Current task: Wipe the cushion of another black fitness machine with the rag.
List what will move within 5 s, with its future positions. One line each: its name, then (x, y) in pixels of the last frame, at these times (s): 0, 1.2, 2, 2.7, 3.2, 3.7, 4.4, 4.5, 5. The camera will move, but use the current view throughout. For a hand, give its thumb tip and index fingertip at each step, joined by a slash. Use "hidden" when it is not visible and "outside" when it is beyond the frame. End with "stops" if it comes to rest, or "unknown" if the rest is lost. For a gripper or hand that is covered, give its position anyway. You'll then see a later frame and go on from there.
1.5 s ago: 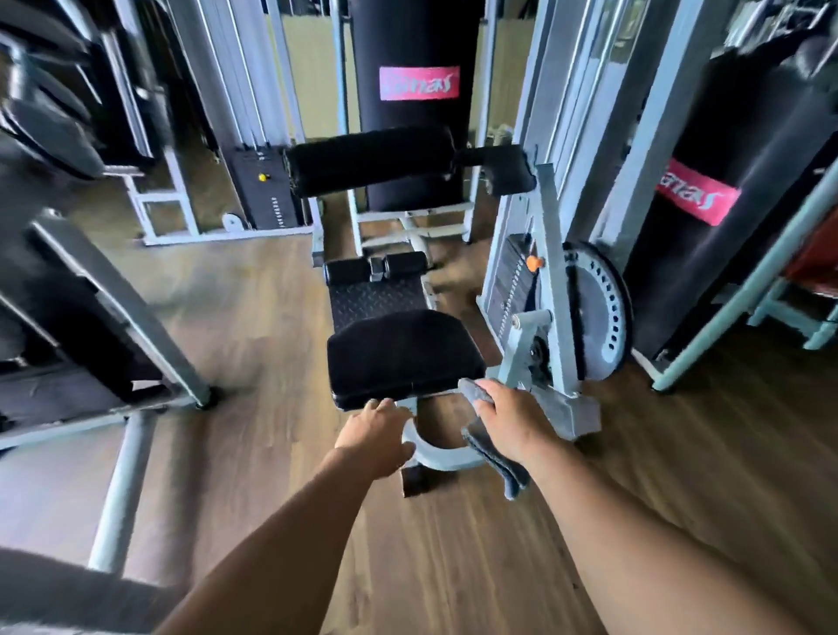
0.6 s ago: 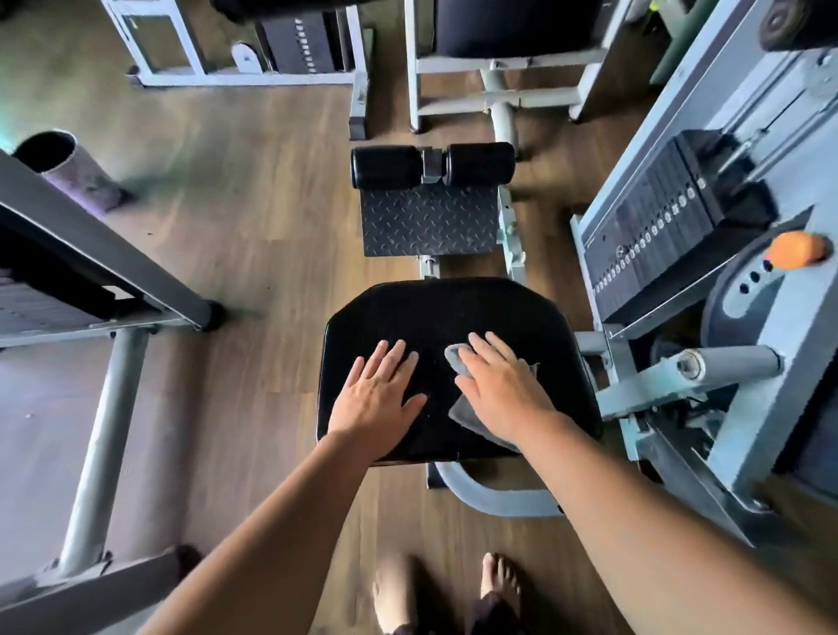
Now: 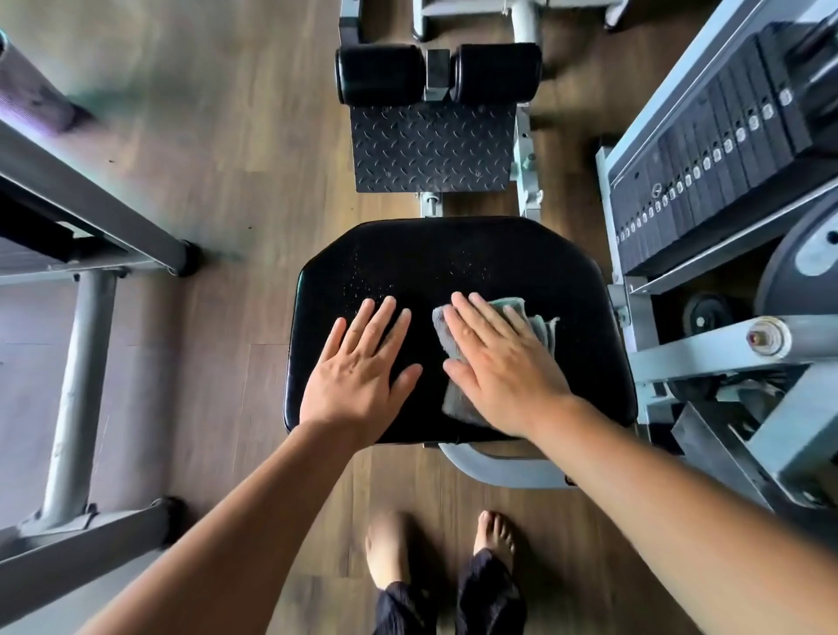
gray rag: (487, 356) (523, 271) (540, 274) (534, 289) (564, 298) (475, 252) (391, 326) (412, 285) (363, 289)
left hand: (413, 361)/(402, 308) (412, 361)/(400, 311) (413, 362)/(400, 310) (412, 362)/(400, 312) (415, 361)/(402, 309) (365, 356)/(353, 307) (315, 362)/(296, 315) (307, 364)/(286, 317) (289, 387)/(277, 337)
right hand: (453, 344)/(457, 294) (492, 277)/(502, 236) (509, 256)/(514, 220) (496, 280)/(513, 240) (514, 302)/(532, 258) (432, 241)/(449, 203) (359, 326)/(354, 278) (376, 285)/(378, 243) (327, 280)/(323, 244)

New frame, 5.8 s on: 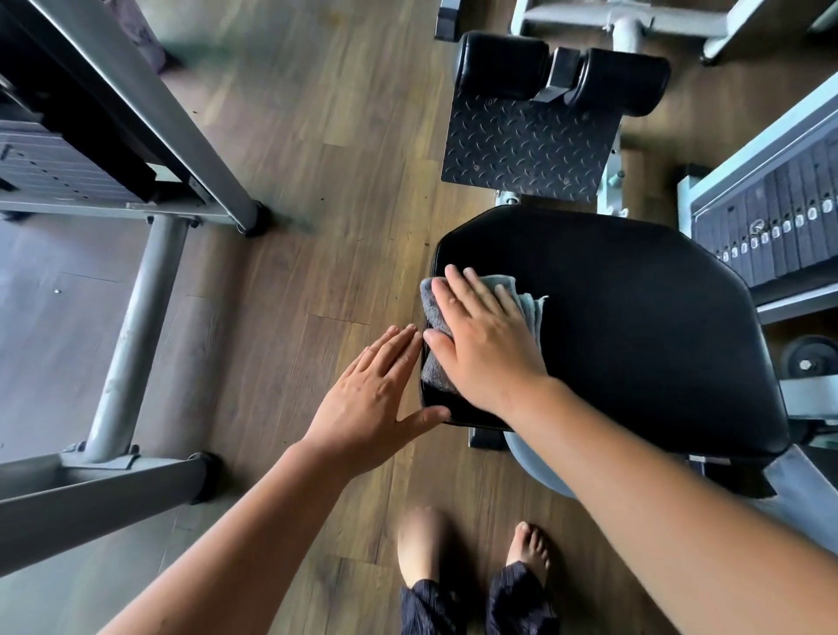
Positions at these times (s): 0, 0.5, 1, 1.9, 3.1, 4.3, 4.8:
gray rag: (478, 330) (481, 296) (605, 354) (580, 259) (500, 353) (517, 261) (490, 266)
right hand: (435, 316)/(444, 267) (436, 288)/(448, 245) (553, 339)/(568, 297) (545, 243)/(556, 215) (465, 349)/(464, 305) (482, 254)/(485, 222) (453, 263)/(453, 233)

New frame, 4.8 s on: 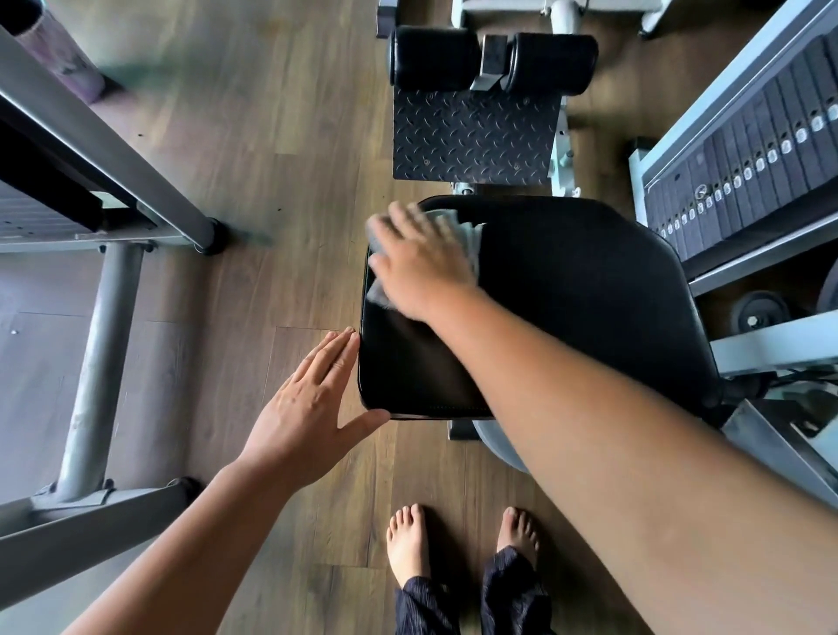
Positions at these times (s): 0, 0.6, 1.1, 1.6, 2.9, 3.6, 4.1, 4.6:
gray rag: (422, 258) (471, 276) (459, 316) (425, 326) (554, 261) (645, 305) (416, 318) (415, 347)
right hand: (382, 259)/(382, 229) (437, 268)/(438, 230) (413, 310)/(424, 265) (381, 317)/(388, 273) (522, 253)/(524, 234) (589, 297)/(601, 260) (369, 317)/(374, 272) (368, 338)/(375, 292)

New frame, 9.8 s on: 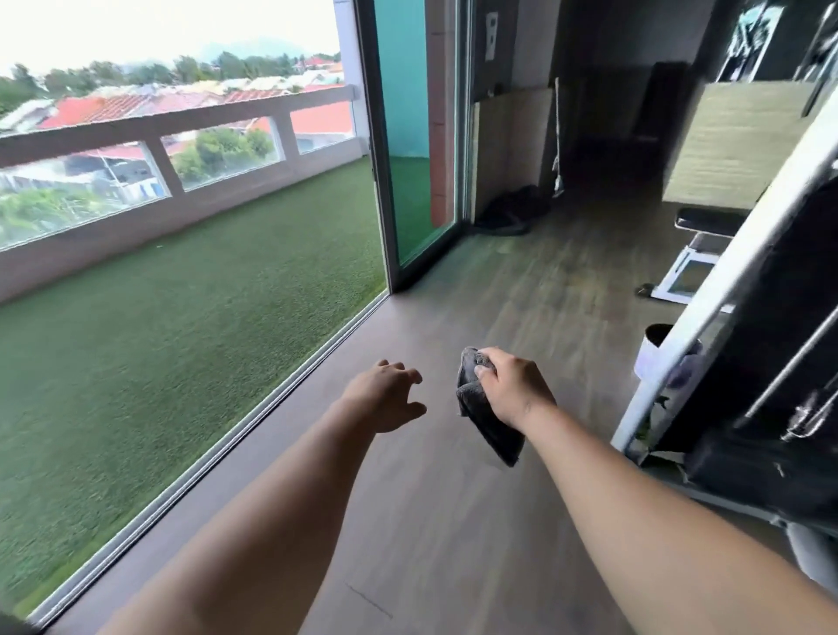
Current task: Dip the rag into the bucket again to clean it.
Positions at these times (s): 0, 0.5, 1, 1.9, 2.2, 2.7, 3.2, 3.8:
gray rag: (484, 408) (528, 274) (573, 219) (718, 209) (740, 228) (719, 288) (692, 347) (688, 351)
left hand: (427, 399)/(423, 371) (494, 264)/(495, 253) (561, 204)/(570, 189) (731, 199)/(732, 198) (746, 223)/(748, 221) (733, 284)/(728, 290) (695, 341)/(692, 343) (693, 344)/(688, 347)
right hand: (482, 362)/(481, 349) (532, 249)/(534, 247) (582, 197)/(586, 197) (715, 206)/(734, 208) (742, 227)/(748, 234) (727, 289)/(729, 294) (705, 349)/(706, 351) (699, 348)/(710, 361)

